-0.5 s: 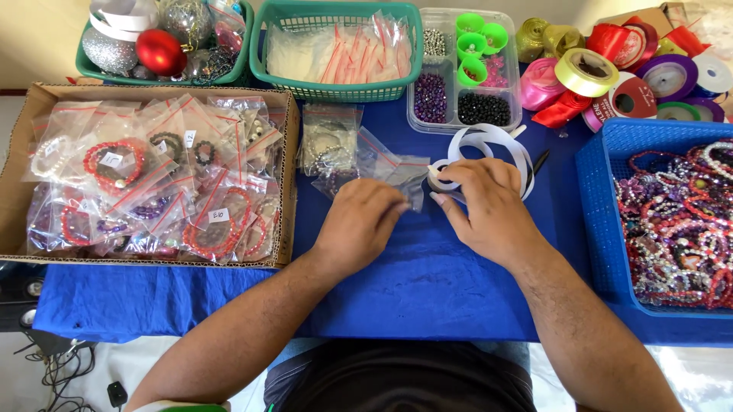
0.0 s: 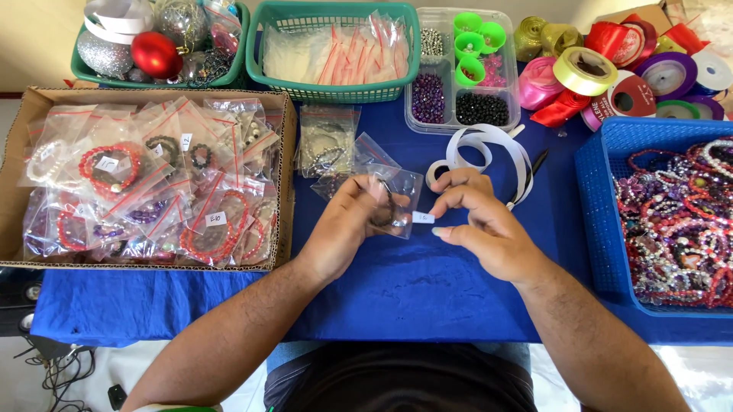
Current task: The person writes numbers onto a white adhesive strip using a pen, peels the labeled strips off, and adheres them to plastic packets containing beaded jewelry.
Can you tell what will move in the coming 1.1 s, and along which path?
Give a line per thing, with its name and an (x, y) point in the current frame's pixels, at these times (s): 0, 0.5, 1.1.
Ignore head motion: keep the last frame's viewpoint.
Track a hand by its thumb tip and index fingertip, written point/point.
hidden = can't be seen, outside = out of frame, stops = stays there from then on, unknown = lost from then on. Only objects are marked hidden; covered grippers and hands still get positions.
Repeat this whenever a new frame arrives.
clear plastic packet with dark beaded bracelet: (389, 200) (396, 217) (409, 224)
left hand: (364, 179)/(384, 192) (400, 222)/(397, 196) (403, 227)/(400, 194)
right hand: (444, 239)/(439, 218) (434, 233)/(426, 220) (432, 220)/(429, 188)

